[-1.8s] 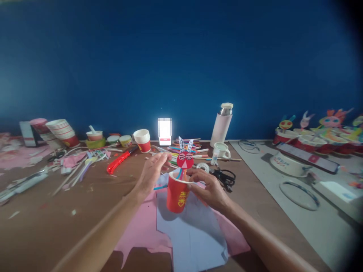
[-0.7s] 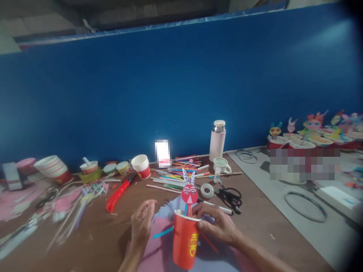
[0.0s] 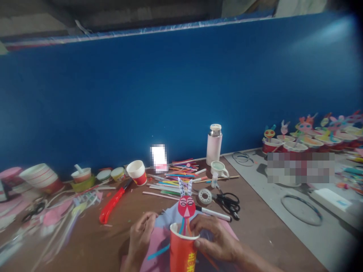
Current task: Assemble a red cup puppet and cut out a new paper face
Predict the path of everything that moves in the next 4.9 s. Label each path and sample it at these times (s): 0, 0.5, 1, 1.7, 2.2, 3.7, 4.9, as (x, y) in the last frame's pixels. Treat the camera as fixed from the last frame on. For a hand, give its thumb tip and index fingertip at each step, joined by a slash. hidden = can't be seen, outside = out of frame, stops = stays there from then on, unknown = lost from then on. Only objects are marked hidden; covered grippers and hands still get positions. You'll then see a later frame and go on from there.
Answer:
red paper cup puppet: (184, 243) (183, 247) (183, 249) outside outside (182, 255) (173, 245)
left hand: (156, 216)/(158, 220) (156, 215)/(159, 220) (158, 217)/(161, 223) (165, 233)/(170, 207) (169, 252)/(181, 236) (162, 217)/(163, 222) (154, 214)/(155, 213)
right hand: (195, 244)/(195, 241) (195, 244)/(195, 241) (194, 245)/(194, 244) outside outside (191, 247)/(180, 226) (229, 203)/(228, 206)

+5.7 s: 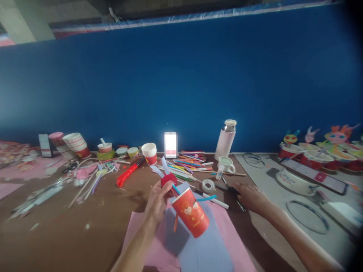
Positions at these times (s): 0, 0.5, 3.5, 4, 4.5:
red paper cup puppet: (187, 209) (188, 215) (196, 229) stops
black-handled scissors: (233, 193) (217, 203) hidden hidden (187, 196)
left hand: (173, 182)/(173, 182) (173, 184)/(171, 186) (183, 195)/(184, 193) (183, 196)/(184, 193) (180, 193)/(181, 194)
right hand: (243, 195)/(232, 188) (224, 213)/(218, 207) unknown

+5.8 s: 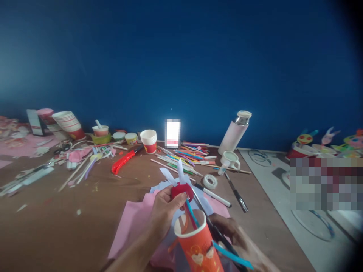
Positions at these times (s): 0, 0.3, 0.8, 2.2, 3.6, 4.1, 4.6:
red paper cup puppet: (195, 238) (198, 240) (198, 242) (195, 232) (187, 229) (188, 241) (194, 239)
black-handled scissors: (210, 223) (212, 224) (213, 225) (228, 209) (243, 203) (204, 185) (204, 182)
left hand: (186, 194)/(187, 194) (187, 196)/(188, 196) (188, 197)/(189, 196) (185, 190)/(185, 189) (185, 193)/(184, 192) (187, 194)/(186, 191) (178, 187)/(183, 196)
right hand: (214, 247)/(204, 229) (218, 242)/(204, 233) (219, 243)/(203, 230) (223, 211)/(221, 202) (248, 211)/(243, 201) (197, 197)/(198, 182) (196, 193)/(196, 182)

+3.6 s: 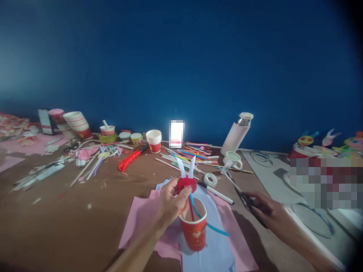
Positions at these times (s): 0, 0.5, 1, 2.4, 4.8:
red paper cup puppet: (193, 220) (195, 230) (200, 228) (210, 238) (205, 205)
black-handled scissors: (246, 199) (209, 179) (208, 178) (202, 182) hidden
left hand: (191, 188)/(190, 187) (193, 188)/(192, 186) (184, 182)/(189, 190) (198, 200)/(194, 190) (181, 181)/(183, 189)
right hand: (250, 207)/(245, 198) (203, 190)/(203, 178) (201, 187)/(201, 177) (198, 192)/(195, 182) unknown

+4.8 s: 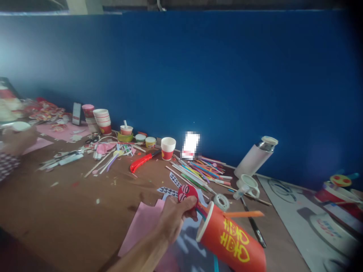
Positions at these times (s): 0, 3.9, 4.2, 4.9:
red paper cup puppet: (222, 233) (225, 232) (222, 231) (216, 243)
left hand: (197, 198)/(197, 207) (198, 199)/(196, 209) (197, 197)/(196, 208) (196, 199)/(193, 214)

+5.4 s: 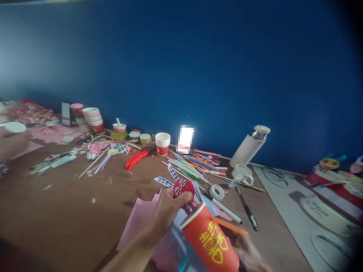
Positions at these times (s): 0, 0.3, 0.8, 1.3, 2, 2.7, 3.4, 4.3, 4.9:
red paper cup puppet: (205, 234) (203, 233) (203, 233) (203, 232) (205, 233) (202, 220) (197, 211) (179, 217) (177, 218)
black-handled scissors: (199, 196) (198, 196) (198, 196) (199, 195) (199, 195) (233, 221) (252, 217) (256, 237) (256, 237)
left hand: (193, 193)/(190, 209) (192, 193)/(190, 208) (193, 194)/(189, 208) (193, 193)/(192, 207) (193, 193)/(193, 206) (188, 187)/(185, 196) (189, 190)/(186, 196) (186, 181)/(181, 190) (183, 184)/(186, 185)
right hand: (227, 245)/(210, 223) (225, 247)/(210, 228) (222, 244)/(207, 227) (216, 244)/(204, 223) (216, 242)/(203, 223) (224, 217)/(217, 204) (259, 224)/(250, 211) (241, 205)/(234, 197) (177, 219)/(181, 186)

